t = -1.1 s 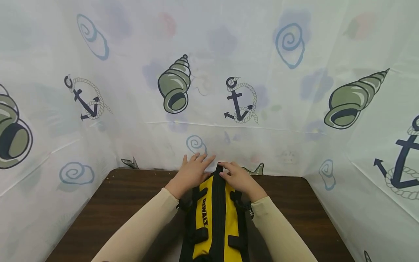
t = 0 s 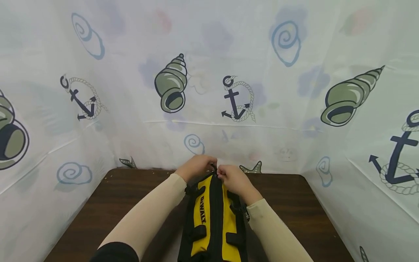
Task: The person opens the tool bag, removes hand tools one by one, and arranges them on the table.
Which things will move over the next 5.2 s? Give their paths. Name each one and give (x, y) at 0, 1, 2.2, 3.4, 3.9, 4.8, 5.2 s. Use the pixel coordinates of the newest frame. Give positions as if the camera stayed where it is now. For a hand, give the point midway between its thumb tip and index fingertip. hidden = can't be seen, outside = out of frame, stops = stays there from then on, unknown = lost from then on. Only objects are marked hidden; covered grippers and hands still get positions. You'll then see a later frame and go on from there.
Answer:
black and yellow tool bag: (214, 216) (213, 218) (215, 221) stops
left hand: (209, 169) (210, 171) (209, 170) (186, 203) (163, 202) (164, 204) (177, 199)
right hand: (213, 176) (215, 206) outside (229, 215) (256, 207) (258, 203) (238, 186)

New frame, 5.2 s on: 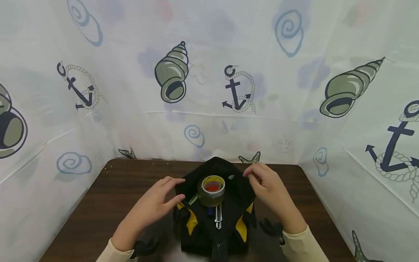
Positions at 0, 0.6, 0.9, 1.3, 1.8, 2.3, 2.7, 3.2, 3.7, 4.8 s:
white tape roll with yellow core: (213, 185) (213, 185) (213, 185) (213, 185) (211, 191) (233, 171) (252, 160) (269, 157) (266, 165) (258, 178)
right hand: (240, 176) (213, 179) (211, 188) (212, 194) (213, 193) (234, 178) (252, 172) (266, 168) (261, 174) (255, 183)

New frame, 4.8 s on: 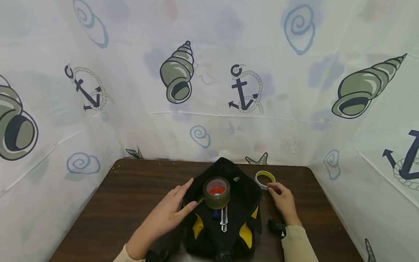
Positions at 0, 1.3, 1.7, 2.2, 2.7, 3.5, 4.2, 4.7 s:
right hand: (262, 185) (264, 172) (242, 177) (215, 179) (211, 176) (209, 186) stops

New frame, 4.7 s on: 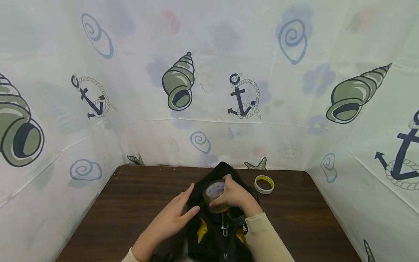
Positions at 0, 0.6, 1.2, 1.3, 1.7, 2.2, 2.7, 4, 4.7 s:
clear packing tape roll: (216, 195) (226, 181) (257, 167) (261, 164) (278, 169) (287, 177) (289, 182) (283, 184) (283, 183)
right hand: (212, 190) (221, 177) (251, 166) (256, 165) (273, 167) (283, 178) (287, 181) (280, 185) (291, 175)

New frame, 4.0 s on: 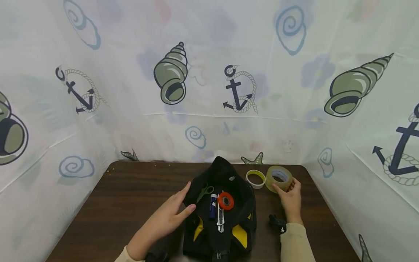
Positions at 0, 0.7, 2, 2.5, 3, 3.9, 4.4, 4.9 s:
orange tape roll: (226, 201) (226, 201) (226, 201) (226, 201) (226, 201) (223, 201) (220, 198) (224, 193)
right hand: (277, 180) (287, 170) (229, 175) (208, 190) (208, 186) (219, 202) (212, 196) (216, 189)

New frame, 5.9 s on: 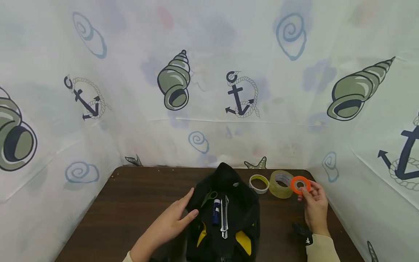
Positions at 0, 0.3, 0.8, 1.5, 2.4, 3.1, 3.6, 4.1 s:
right hand: (298, 183) (306, 186) (304, 188) (303, 187) (303, 186) (301, 181) (266, 170) (230, 178)

